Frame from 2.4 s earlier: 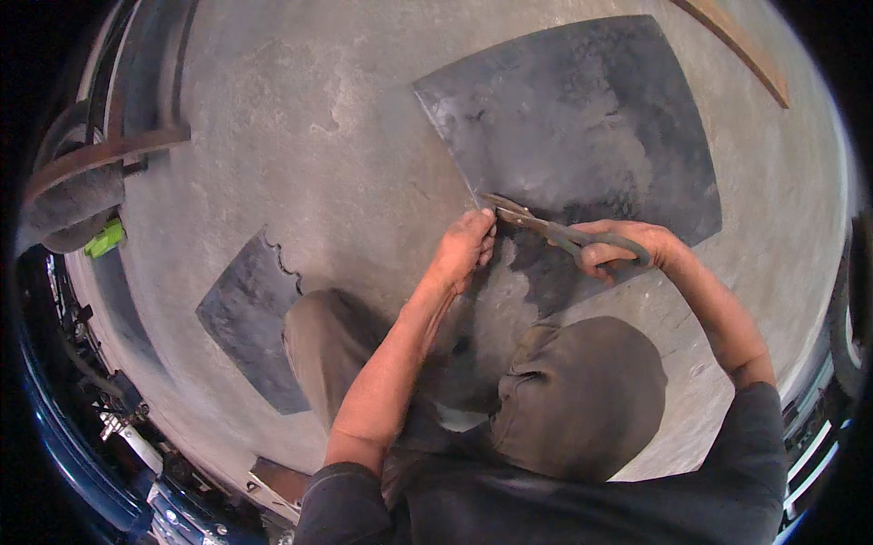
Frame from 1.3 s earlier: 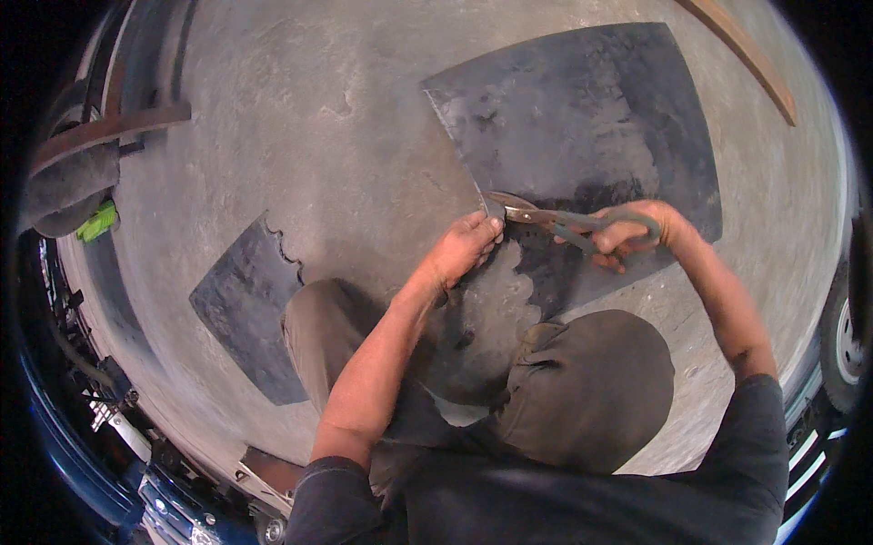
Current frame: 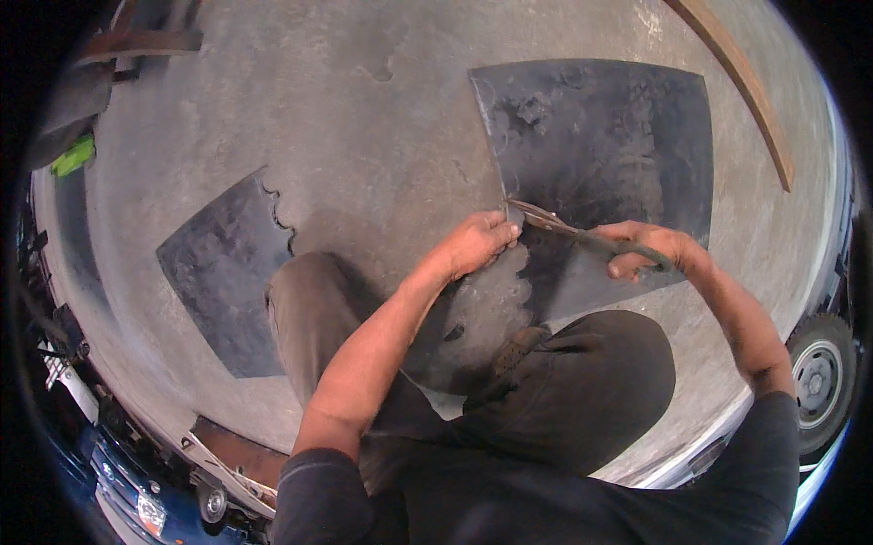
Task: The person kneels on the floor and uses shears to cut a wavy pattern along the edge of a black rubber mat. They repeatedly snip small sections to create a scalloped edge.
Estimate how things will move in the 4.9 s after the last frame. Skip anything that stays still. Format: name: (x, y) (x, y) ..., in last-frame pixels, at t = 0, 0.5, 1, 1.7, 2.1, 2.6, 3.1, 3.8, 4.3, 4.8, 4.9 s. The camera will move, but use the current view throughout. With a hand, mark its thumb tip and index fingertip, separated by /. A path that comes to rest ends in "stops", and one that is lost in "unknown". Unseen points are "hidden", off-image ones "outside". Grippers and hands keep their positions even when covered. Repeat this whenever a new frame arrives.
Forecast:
large metal shears: (587, 238) (591, 222) (601, 283) (643, 287) (676, 276) (606, 329) (566, 332) (581, 335) stops
large black rubber mat: (600, 174) (598, 176) (608, 175) (623, 194) (641, 193) (670, 211) stops
small black rubber offcut: hidden (512, 221) (484, 294) (513, 279) stops
left hand: (519, 229)/(510, 245) (518, 232)/(509, 245) (481, 309)/(475, 302) (486, 112)/(480, 124) (510, 142)/(515, 148) (588, 247)/(574, 242) (592, 254)/(575, 242) (607, 266)/(594, 263) stops
right hand: (611, 276)/(585, 245) (630, 264)/(601, 223) (633, 304)/(623, 281) (616, 310)/(611, 296) (664, 282)/(657, 270) (592, 358)/(585, 337) (552, 376)/(541, 351) (568, 353)/(563, 329) stops

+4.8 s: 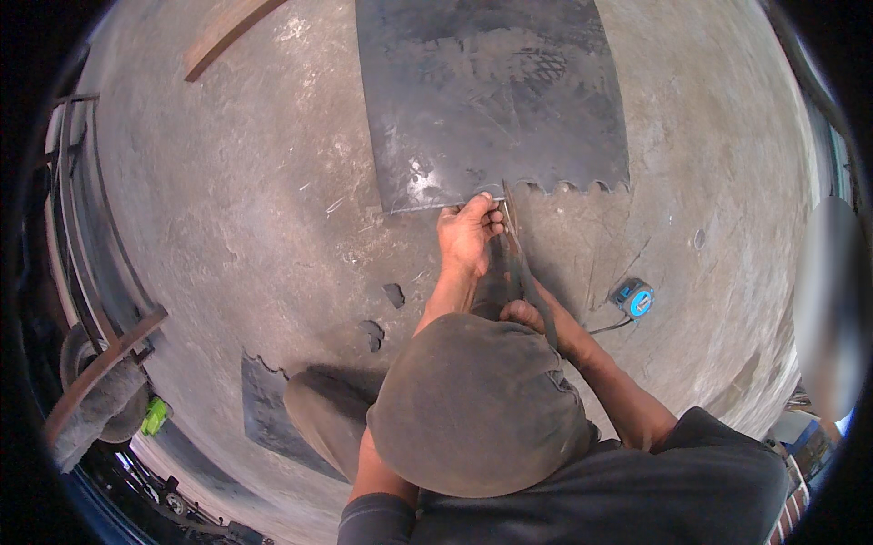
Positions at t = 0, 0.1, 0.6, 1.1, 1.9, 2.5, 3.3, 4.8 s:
large metal shears: (524, 270) (523, 270) (522, 267) (528, 265) (533, 261) (487, 250) (472, 249) (483, 225)
large black rubber mat: (494, 82) (492, 82) (491, 81) (489, 82) (479, 86) (436, 104) (430, 100) (422, 99)
left hand: (488, 193)/(481, 199) (487, 193)/(482, 199) (488, 192)/(485, 198) (487, 192)/(481, 197) (477, 196)/(473, 201) (426, 220)/(431, 226) (410, 210)/(420, 223) (404, 204)/(418, 214)
right hand: (511, 304)/(509, 279) (511, 304)/(509, 279) (511, 301)/(508, 281) (520, 306)/(522, 280) (536, 297)/(525, 270) (513, 289)/(503, 280) (497, 277)/(485, 259) (500, 257)/(494, 242)

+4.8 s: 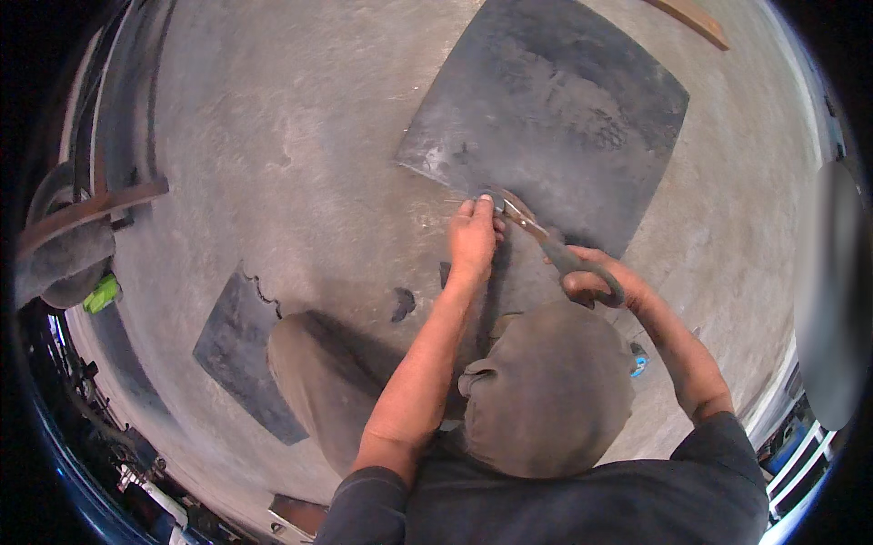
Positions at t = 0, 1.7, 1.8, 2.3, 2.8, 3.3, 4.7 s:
large metal shears: (555, 248) (531, 243) (540, 241) (551, 229) (530, 243) (534, 225) (481, 191)
large black rubber mat: (551, 116) (543, 116) (540, 114) (531, 114) (526, 113) (521, 115) (473, 92)
left hand: (491, 196)/(496, 211) (482, 189)/(480, 204) (483, 190)/(480, 203) (479, 199)/(479, 213) (473, 196)/(477, 214) (470, 197)/(472, 215) (414, 176)/(417, 189)
right hand: (565, 282)/(552, 266) (530, 270)/(525, 260) (552, 264)/(533, 253) (574, 260)/(554, 244) (542, 277)/(539, 271) (552, 246)/(539, 247) (499, 217)/(487, 217)

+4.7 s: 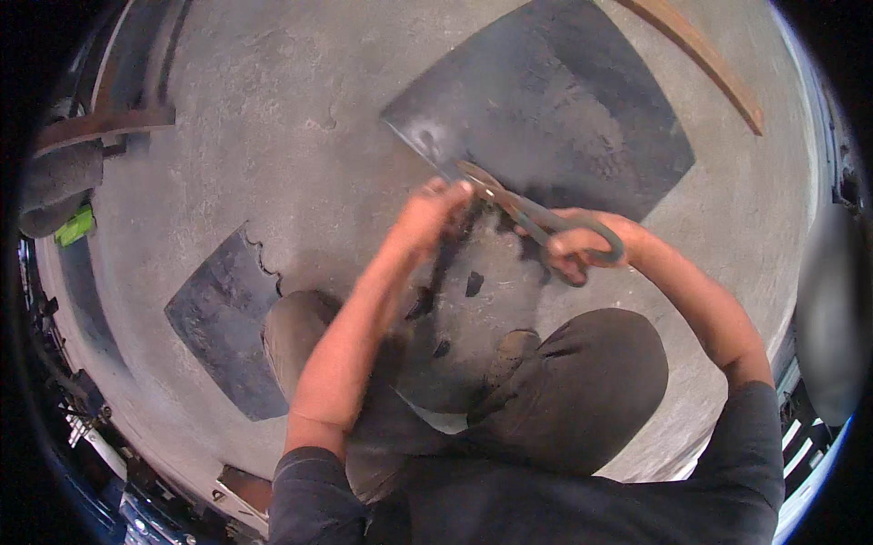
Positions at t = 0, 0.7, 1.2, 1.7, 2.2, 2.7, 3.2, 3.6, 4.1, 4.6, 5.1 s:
large metal shears: (537, 218) (467, 194) (456, 199) (479, 172) (487, 153) (477, 176) (483, 132) (473, 102) (499, 133) (701, 328) (633, 397)
large black rubber mat: (548, 120) (527, 92) (532, 87) (536, 92) (517, 97) (513, 91) (509, 95) (512, 99) (524, 99) (524, 99) (518, 121)
small black rubber offcut: hidden hidden hidden hidden hidden hidden (411, 164) (412, 166) (450, 303) hidden hidden
left hand: (469, 181)/(464, 193) (404, 144)/(429, 158) (406, 153)/(421, 165) (409, 144)/(420, 156) (410, 165)/(421, 174) (412, 164)/(422, 177) (412, 164)/(421, 179) (414, 165)/(422, 178) (455, 313)/(451, 310) (435, 185)/(418, 180) (382, 109)/(379, 125)
right hand: (555, 250)/(530, 240) (445, 217)/(455, 214) (451, 226)/(442, 222) (485, 189)/(479, 201) (510, 167)/(487, 175) (486, 196)/(474, 194) (516, 145)/(494, 153) (512, 104)/(495, 115) (542, 133)/(500, 118) (691, 350)/(695, 324) (619, 404)/(631, 375)

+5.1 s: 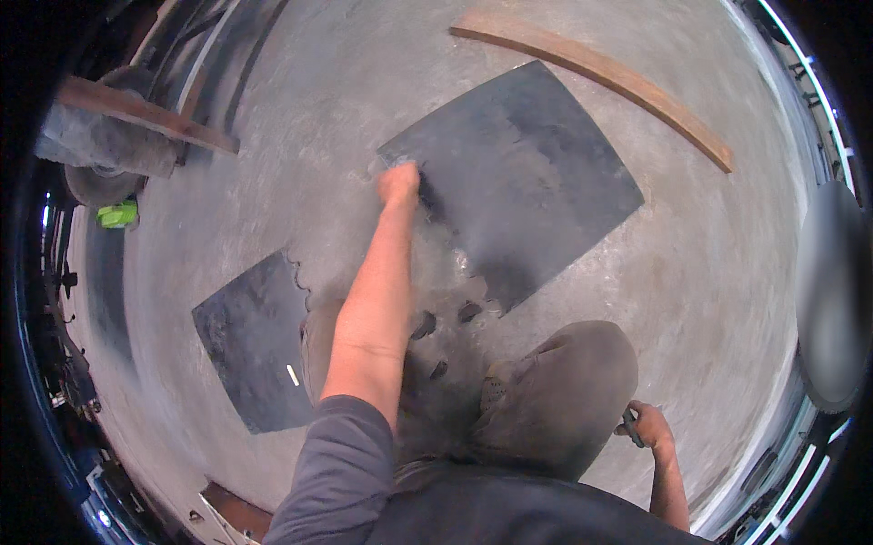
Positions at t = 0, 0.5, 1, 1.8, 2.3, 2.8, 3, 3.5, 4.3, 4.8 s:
large metal shears: (630, 425) (581, 321) (551, 319) (563, 312) (542, 311) (547, 302) (539, 298) (547, 305) (543, 306) (534, 306)
large black rubber mat: (516, 180) (592, 199) (611, 212) (618, 211) (599, 204) (612, 204) (598, 200) (600, 206) (593, 200) (584, 199)
left hand: (411, 168)/(407, 182) (507, 246)/(507, 251) (545, 268)/(541, 271) (557, 269)/(552, 270) (534, 276)/(530, 285) (539, 267)/(538, 286) (525, 260)/(523, 277) (529, 260)/(530, 270) (521, 257)/(520, 265) (510, 253)/(508, 263)
right hand: (616, 433)/(627, 406) (574, 415)/(579, 396) (546, 380)/(545, 359) (560, 356)/(563, 334) (541, 346)/(543, 327) (544, 351)/(544, 331) (543, 351)/(542, 330) (552, 352)/(549, 332) (540, 341)/(536, 322) (534, 341)/(532, 321)

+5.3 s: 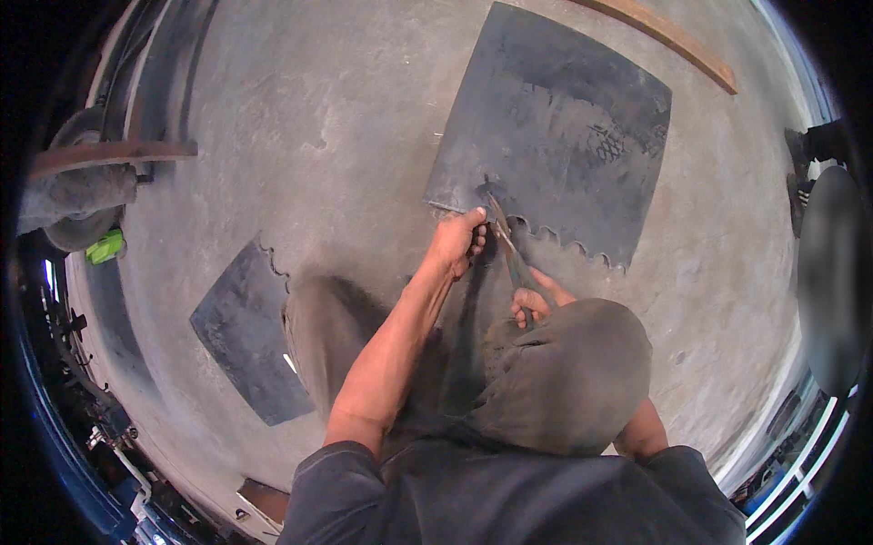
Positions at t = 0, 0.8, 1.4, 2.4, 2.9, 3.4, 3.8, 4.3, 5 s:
large metal shears: (514, 258) (537, 241) (460, 192) (453, 208) (468, 190) (457, 198) (467, 201) (463, 193) (468, 143)
large black rubber mat: (557, 136) (550, 134) (508, 109) (503, 108) (494, 100) (500, 100) (500, 99) (500, 99) (493, 93)
left hand: (484, 209)/(483, 221) (469, 206)/(467, 217) (420, 168)/(438, 178) (412, 172)/(421, 182) (408, 169)/(418, 180) (413, 173)/(419, 183) (412, 171)/(419, 180) (411, 174)/(418, 183) (411, 177)/(419, 191)
right hand: (524, 303)/(522, 280) (550, 267)/(550, 268) (453, 213)/(466, 217) (452, 229)/(452, 230) (472, 208)/(473, 213) (455, 216)/(457, 221) (471, 224)/(464, 222) (465, 212)/(459, 216) (485, 142)/(485, 166)

